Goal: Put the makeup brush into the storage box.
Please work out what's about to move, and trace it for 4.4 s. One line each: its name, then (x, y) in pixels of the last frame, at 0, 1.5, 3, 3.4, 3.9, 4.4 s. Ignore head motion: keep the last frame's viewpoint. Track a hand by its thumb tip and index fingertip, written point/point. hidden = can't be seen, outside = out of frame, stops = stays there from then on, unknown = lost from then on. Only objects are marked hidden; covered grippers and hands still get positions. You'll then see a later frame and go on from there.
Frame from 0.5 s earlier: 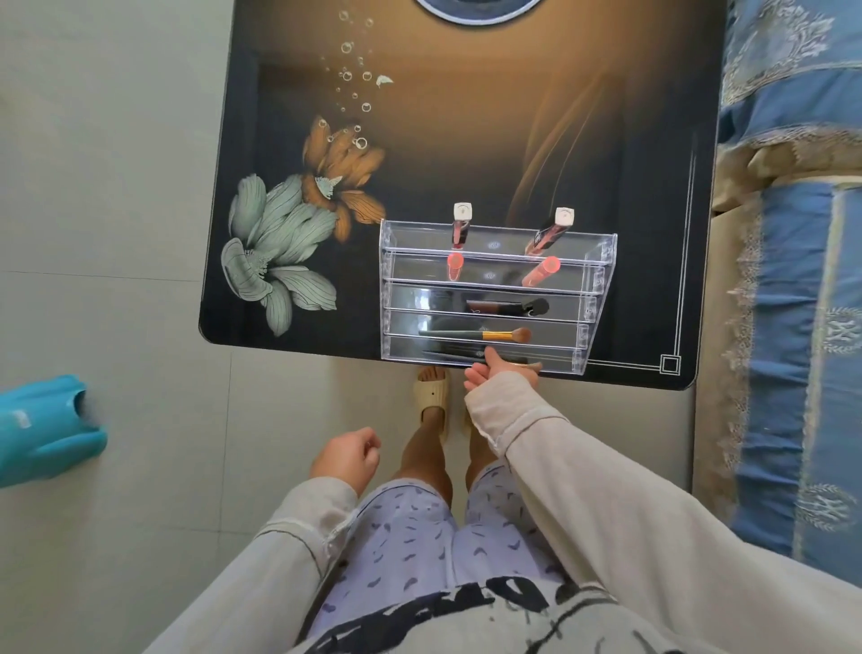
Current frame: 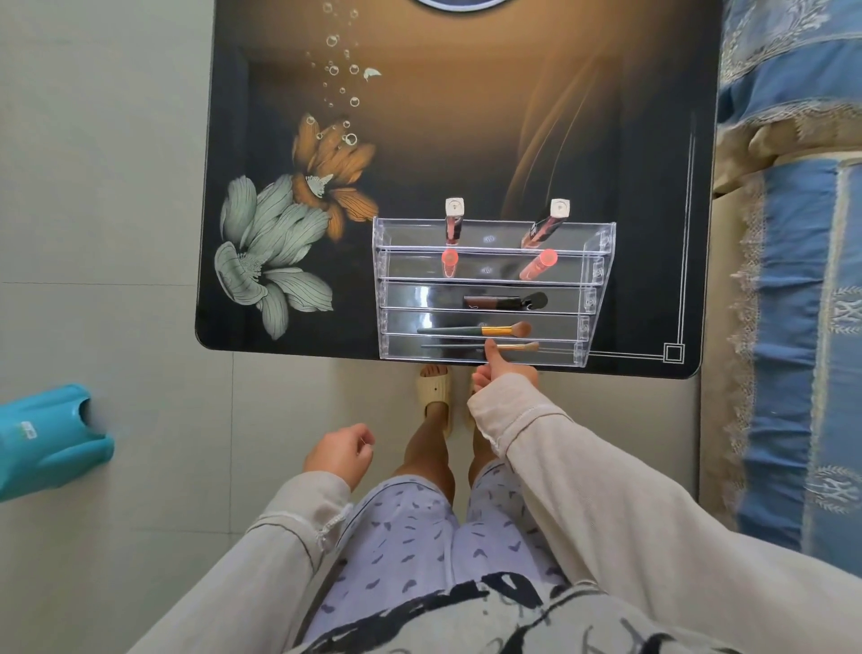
thin makeup brush with gold ferrule: (485, 347) (500, 362) stops
dark cosmetic tube with black cap: (493, 303) hidden (463, 302) (463, 308) (464, 311) (451, 311)
left hand: (359, 443)/(368, 439) (502, 314)/(506, 289) (484, 312)/(487, 289) (487, 319)/(496, 287) (482, 366)/(496, 338) (458, 318)/(445, 295)
right hand: (484, 340)/(479, 364) (592, 406)/(595, 412) (599, 298)/(592, 285) stops

